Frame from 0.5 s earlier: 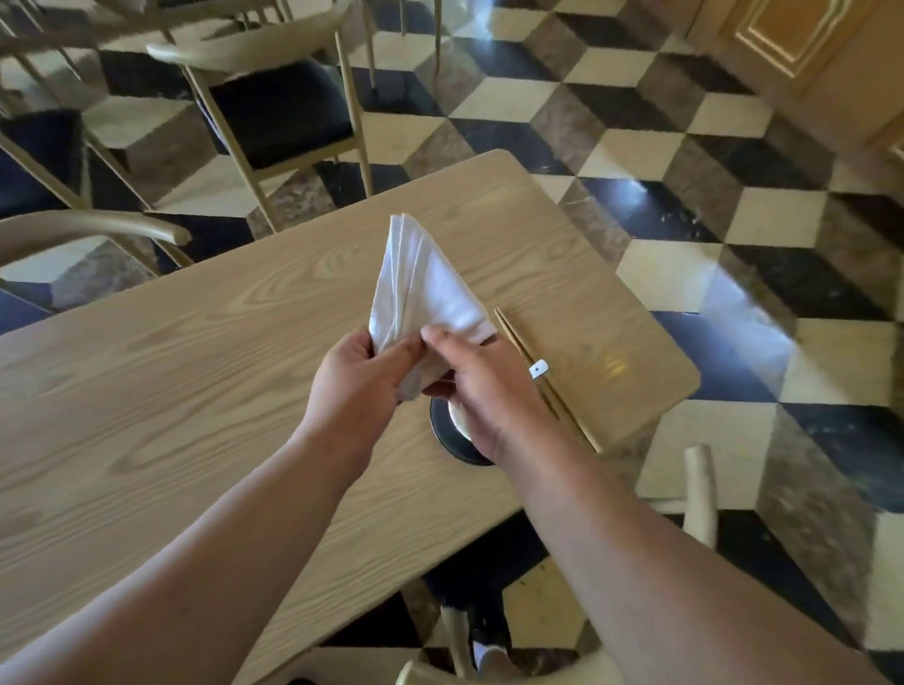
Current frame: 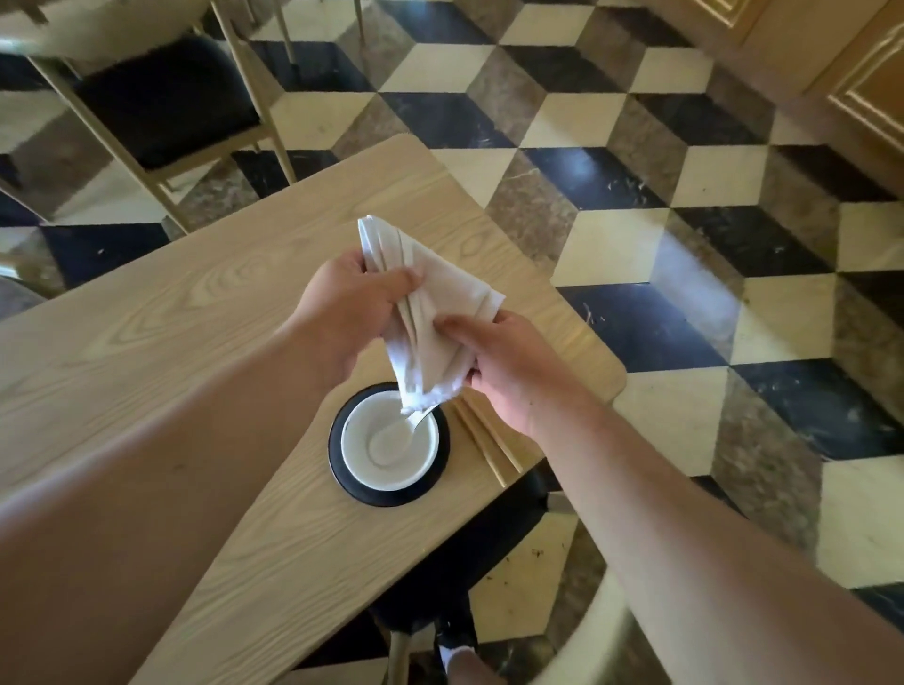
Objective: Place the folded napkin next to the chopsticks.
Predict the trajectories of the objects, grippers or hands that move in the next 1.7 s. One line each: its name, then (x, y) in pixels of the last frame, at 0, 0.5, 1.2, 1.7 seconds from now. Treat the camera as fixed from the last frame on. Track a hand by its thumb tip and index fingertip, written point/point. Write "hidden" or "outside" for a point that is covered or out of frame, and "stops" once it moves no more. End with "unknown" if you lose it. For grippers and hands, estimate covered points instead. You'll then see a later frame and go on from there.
folded white cloth napkin: (429, 311) (499, 315) (502, 339) (502, 338)
left hand: (418, 274)/(416, 272) (474, 276)/(461, 268) (481, 306)/(462, 302) (476, 309)/(459, 300)
right hand: (441, 328)/(434, 320) (512, 334)/(512, 346) (515, 360)/(527, 377) (515, 357)/(523, 366)

